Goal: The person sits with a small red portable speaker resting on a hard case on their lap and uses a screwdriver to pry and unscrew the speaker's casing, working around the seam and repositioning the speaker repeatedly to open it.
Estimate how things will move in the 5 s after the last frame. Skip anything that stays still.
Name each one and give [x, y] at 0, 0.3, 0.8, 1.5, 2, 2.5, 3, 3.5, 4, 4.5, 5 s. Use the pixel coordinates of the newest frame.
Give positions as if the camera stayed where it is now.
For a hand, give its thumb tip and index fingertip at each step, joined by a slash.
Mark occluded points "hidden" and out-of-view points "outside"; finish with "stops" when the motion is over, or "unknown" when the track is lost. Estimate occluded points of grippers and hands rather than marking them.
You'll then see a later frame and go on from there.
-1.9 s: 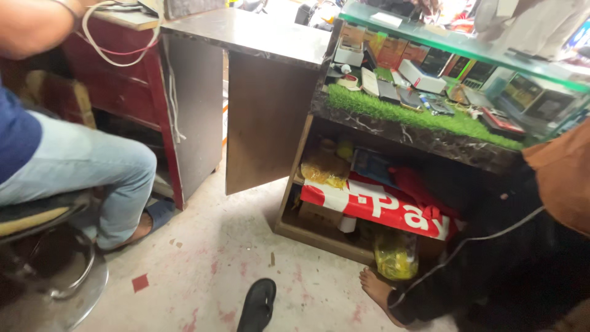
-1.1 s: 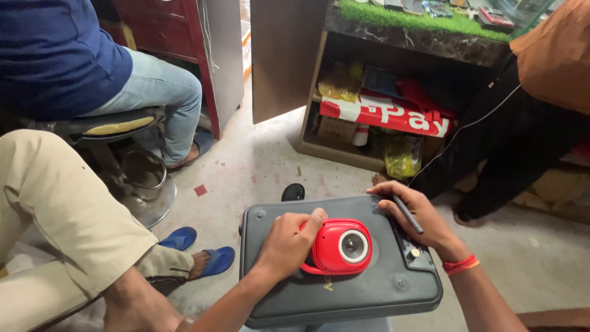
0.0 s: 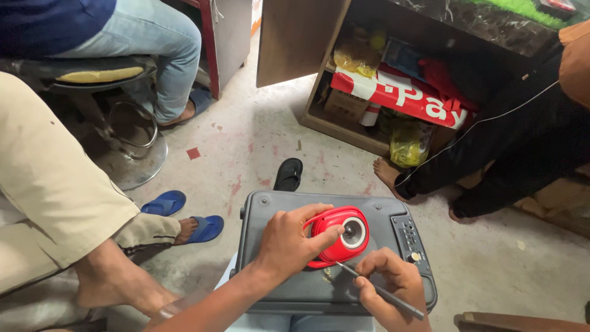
dark grey screwdriver: [383, 292] [378, 285] [373, 288] [367, 286] [368, 292] [371, 287] [369, 289] [363, 300] [366, 293] [364, 295] [365, 298]
right hand: [362, 282]/[364, 277] [355, 276]/[363, 279] [349, 277]/[360, 276] [346, 284]/[351, 276] [350, 287]/[350, 272] [358, 285]/[359, 272] [359, 290]/[370, 291] [366, 296]/[366, 294] [364, 296]/[368, 287] [359, 294]/[369, 290] [358, 296]/[368, 292]

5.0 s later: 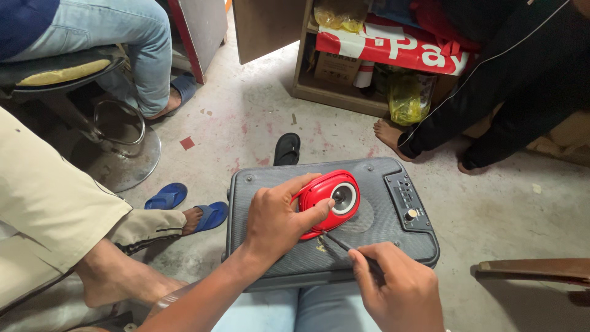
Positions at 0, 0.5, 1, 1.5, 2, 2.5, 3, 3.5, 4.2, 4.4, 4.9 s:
right hand: [353, 256]/[362, 251] [352, 257]/[360, 247] [352, 256]/[360, 248] [352, 259]/[355, 250] [352, 262]/[351, 253] [348, 260]/[353, 248] [350, 257]/[356, 247] [349, 256]/[353, 246] [345, 256]/[355, 241] [351, 260]/[348, 247] [350, 265]/[346, 252]

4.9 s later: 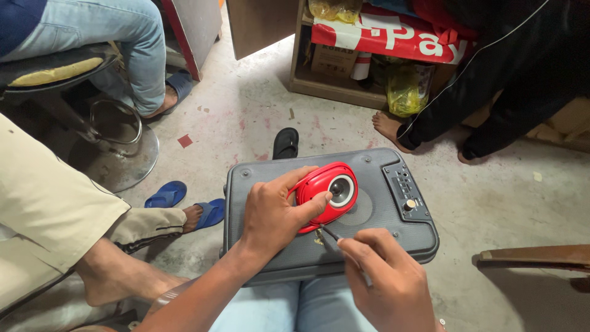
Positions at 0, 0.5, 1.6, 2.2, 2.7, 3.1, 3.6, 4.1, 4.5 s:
right hand: [351, 258]/[346, 244] [346, 260]/[356, 246] [350, 266]/[381, 263] [350, 262]/[380, 262] [356, 259]/[374, 263] [346, 260]/[375, 266] [350, 245]/[367, 240] [344, 255]/[368, 246] [346, 256]/[363, 247]

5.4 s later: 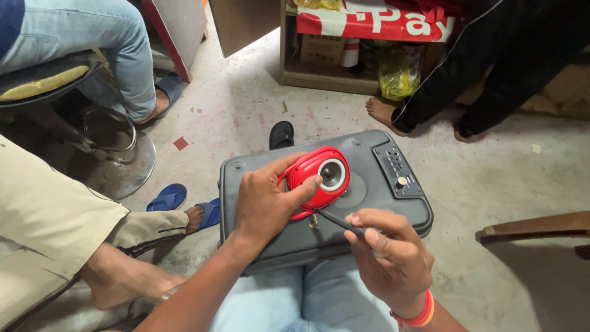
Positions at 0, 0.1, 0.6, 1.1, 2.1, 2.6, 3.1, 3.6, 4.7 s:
small red portable speaker: [317, 178] [317, 179] [316, 182] [309, 188] [310, 179] [313, 181] [317, 183] [319, 182] [320, 186]
dark grey screwdriver: [349, 227] [347, 226] [346, 230] [334, 237] [386, 193] [395, 175] [398, 179] [396, 183] [405, 168]
left hand: [317, 179]/[306, 155] [318, 179]/[306, 155] [314, 180]/[305, 159] [306, 186]/[300, 166] [308, 177]/[301, 156] [310, 176]/[303, 157] [311, 177]/[306, 160] [313, 181]/[310, 159] [317, 192]/[314, 163]
right hand: [348, 230]/[371, 229] [347, 229]/[369, 229] [345, 231]/[363, 234] [322, 237]/[337, 236] [390, 193]/[433, 181] [402, 169]/[441, 162] [400, 176]/[439, 167] [402, 181]/[438, 173] [419, 172]/[461, 176]

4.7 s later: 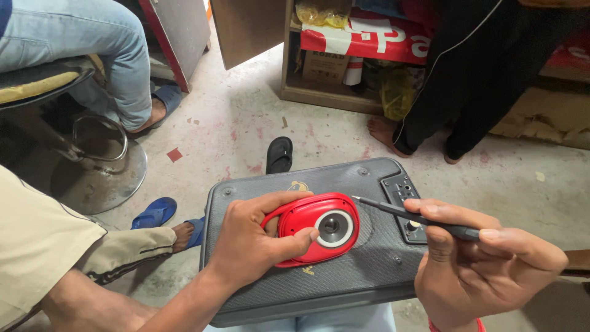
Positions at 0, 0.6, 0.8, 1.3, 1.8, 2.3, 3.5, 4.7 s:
dark grey screwdriver: [419, 217] [414, 226] [413, 227] [398, 228] [382, 242] [376, 238] [387, 226] [379, 236]
right hand: [438, 224]/[492, 235] [431, 234]/[489, 240] [428, 235]/[487, 240] [410, 236]/[460, 237] [379, 254]/[415, 263] [363, 253]/[407, 249] [393, 234]/[440, 230] [367, 243]/[413, 247]

